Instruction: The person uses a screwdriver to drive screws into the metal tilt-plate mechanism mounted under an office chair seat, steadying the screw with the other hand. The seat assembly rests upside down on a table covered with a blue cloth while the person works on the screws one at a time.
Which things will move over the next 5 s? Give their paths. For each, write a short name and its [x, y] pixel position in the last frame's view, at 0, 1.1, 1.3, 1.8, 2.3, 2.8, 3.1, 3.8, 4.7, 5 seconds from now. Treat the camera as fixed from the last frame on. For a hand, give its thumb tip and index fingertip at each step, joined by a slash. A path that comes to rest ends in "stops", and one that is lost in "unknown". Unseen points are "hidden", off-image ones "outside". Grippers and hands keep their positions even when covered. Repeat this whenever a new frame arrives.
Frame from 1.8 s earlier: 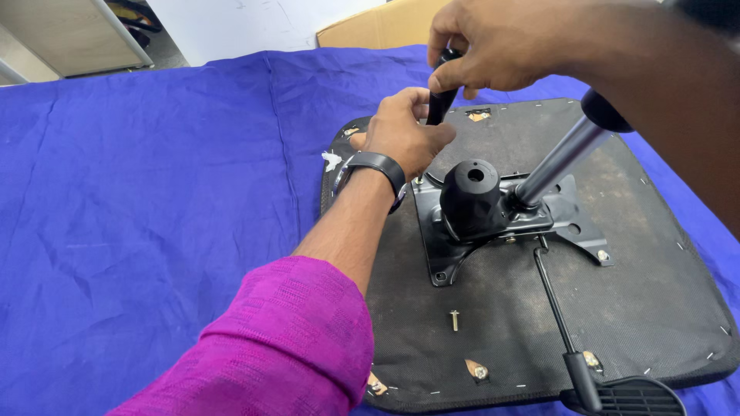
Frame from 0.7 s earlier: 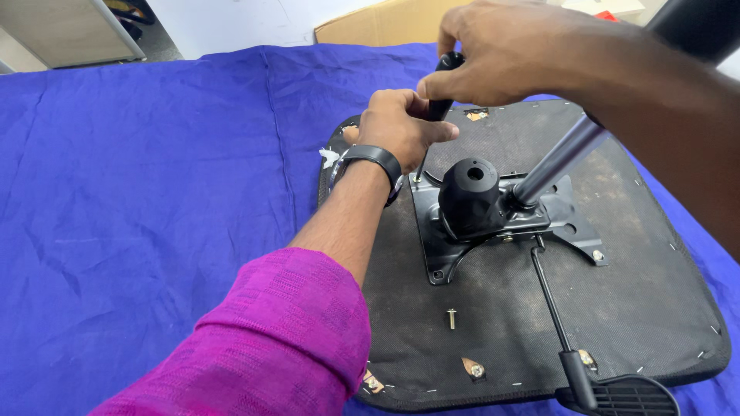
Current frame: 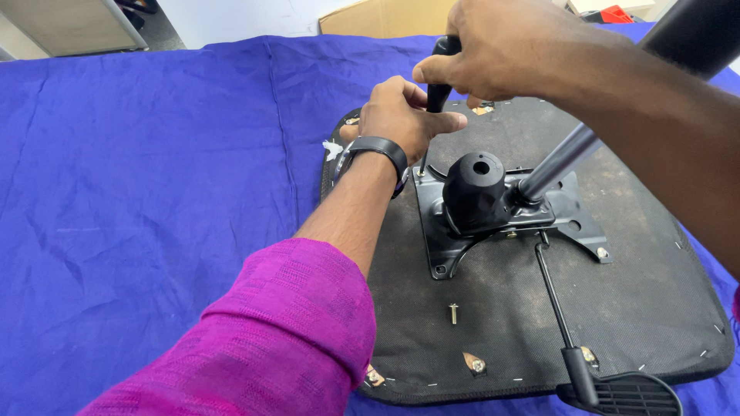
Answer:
black-handled screwdriver: [435, 106] [442, 108] [444, 108] [441, 119] [430, 116] [439, 116] [440, 120] [441, 114] [432, 113] [432, 111]
left hand: [463, 126]/[426, 104] [461, 131]/[428, 104] [468, 133]/[440, 115] [451, 138]/[448, 113] [455, 135]/[436, 111] [455, 137]/[436, 121] [450, 138]/[452, 123] [464, 131]/[433, 113] [454, 134]/[421, 100] [465, 126]/[433, 105]
right hand: [420, 81]/[482, 86] [431, 77]/[471, 100] [434, 69]/[478, 114] [442, 96]/[441, 61] [418, 94]/[456, 99] [426, 86]/[483, 115] [459, 109]/[450, 77] [423, 85]/[483, 119] [433, 93]/[463, 98] [411, 94]/[474, 121]

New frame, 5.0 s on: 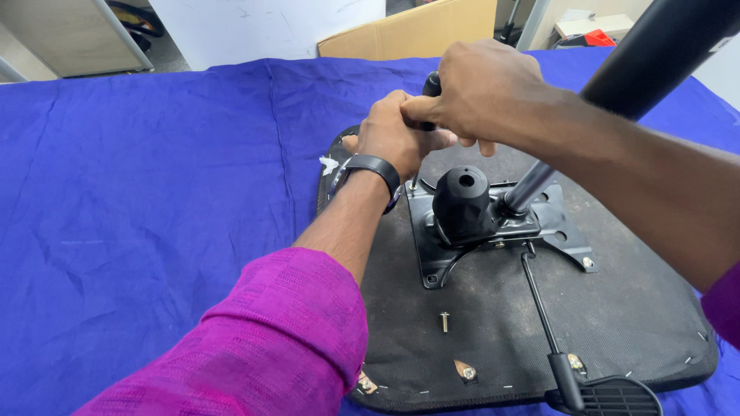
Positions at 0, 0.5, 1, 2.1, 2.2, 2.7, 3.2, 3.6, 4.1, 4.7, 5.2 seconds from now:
black-handled screwdriver: [427, 126] [431, 127] [434, 121] [445, 134] [446, 134] [446, 133] [445, 137] [438, 134] [441, 133] [437, 134] [423, 135]
left hand: [458, 140]/[428, 121] [440, 139]/[430, 104] [459, 142]/[442, 120] [418, 188]/[422, 182] [419, 187]/[422, 185] [421, 192]/[424, 186] [417, 194]/[417, 183] [421, 195]/[414, 186] [417, 195]/[418, 183] [418, 188]/[418, 183] [419, 188]/[421, 181]
right hand: [407, 110]/[467, 135] [453, 118]/[445, 88] [421, 101]/[478, 127] [434, 100]/[468, 117] [429, 103]/[464, 111] [428, 100]/[466, 97] [428, 103]/[464, 99] [431, 99]/[464, 92] [434, 101]/[466, 98] [426, 103]/[457, 103] [398, 105]/[434, 100]

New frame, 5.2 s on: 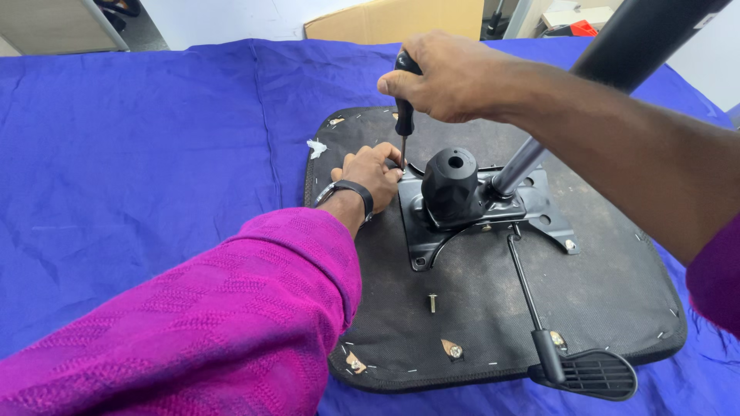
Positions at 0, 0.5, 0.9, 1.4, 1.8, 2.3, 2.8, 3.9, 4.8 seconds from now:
black-handled screwdriver: [405, 118] [406, 116] [420, 117] [413, 118] [423, 115] [405, 118] [426, 115] [425, 118] [422, 109]
right hand: [380, 87]/[415, 83] [405, 86]/[401, 49] [403, 73]/[447, 111] [419, 105]/[405, 74] [410, 62]/[451, 80] [398, 105]/[383, 75] [423, 73]/[450, 65] [417, 59]/[458, 89] [423, 63]/[436, 34]

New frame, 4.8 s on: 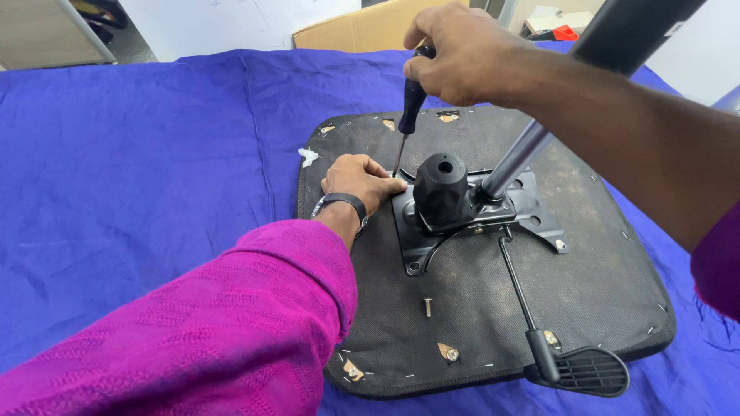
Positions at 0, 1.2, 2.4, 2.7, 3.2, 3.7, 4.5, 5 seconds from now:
right hand: [409, 72]/[421, 44] [398, 71]/[400, 60] [392, 79]/[402, 59] [403, 63]/[395, 43] [404, 74]/[408, 33] [403, 73]/[403, 57] [390, 73]/[408, 44] [405, 64]/[393, 36]

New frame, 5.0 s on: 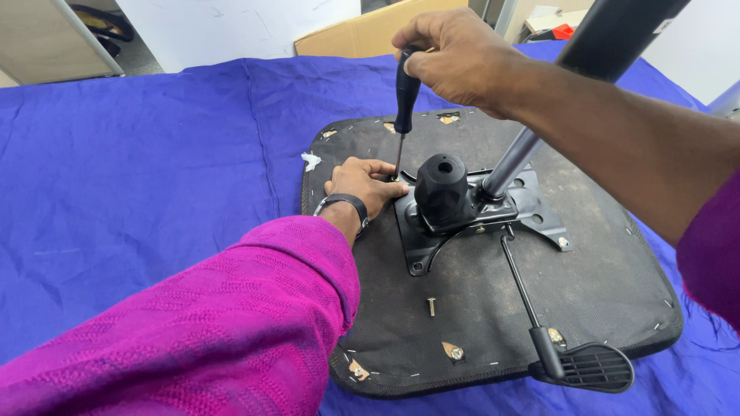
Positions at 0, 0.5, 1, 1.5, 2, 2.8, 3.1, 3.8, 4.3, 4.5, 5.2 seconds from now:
black-handled screwdriver: [404, 117] [401, 118] [401, 120] [405, 122] [400, 122] [417, 122] [411, 125] [411, 127] [405, 128] [399, 128] [391, 120]
right hand: [403, 67]/[391, 40] [395, 74]/[399, 39] [395, 74]/[392, 49] [392, 78]/[395, 66] [372, 72]/[379, 56] [412, 96]/[432, 81] [412, 106]/[418, 87] [401, 80]/[444, 56] [397, 99]/[421, 85] [380, 91]/[402, 80] [393, 86]/[386, 52]

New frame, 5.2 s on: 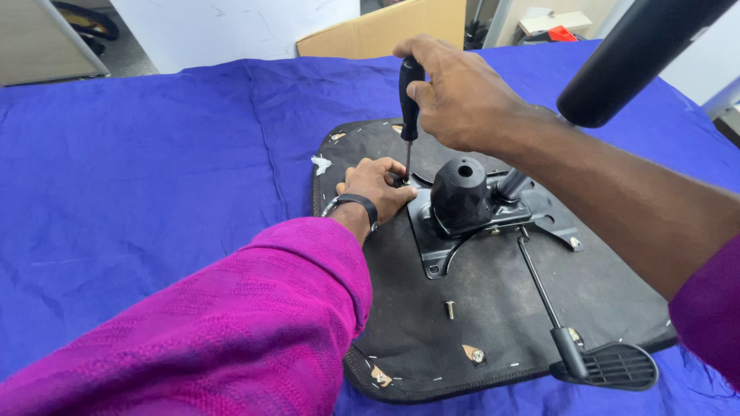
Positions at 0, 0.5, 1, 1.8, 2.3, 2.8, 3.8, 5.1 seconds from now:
left hand: [416, 195]/[404, 177] [414, 194]/[403, 176] [407, 199]/[402, 177] [406, 156]/[406, 122] [428, 128]/[407, 115] [422, 133]/[419, 115] [414, 132]/[415, 115] [425, 130]/[418, 114]
right hand: [413, 90]/[405, 55] [433, 95]/[429, 63] [423, 85]/[422, 49] [415, 80]/[409, 50] [404, 76]/[408, 68] [422, 74]/[414, 55] [403, 68]/[398, 63] [423, 73]/[407, 60]

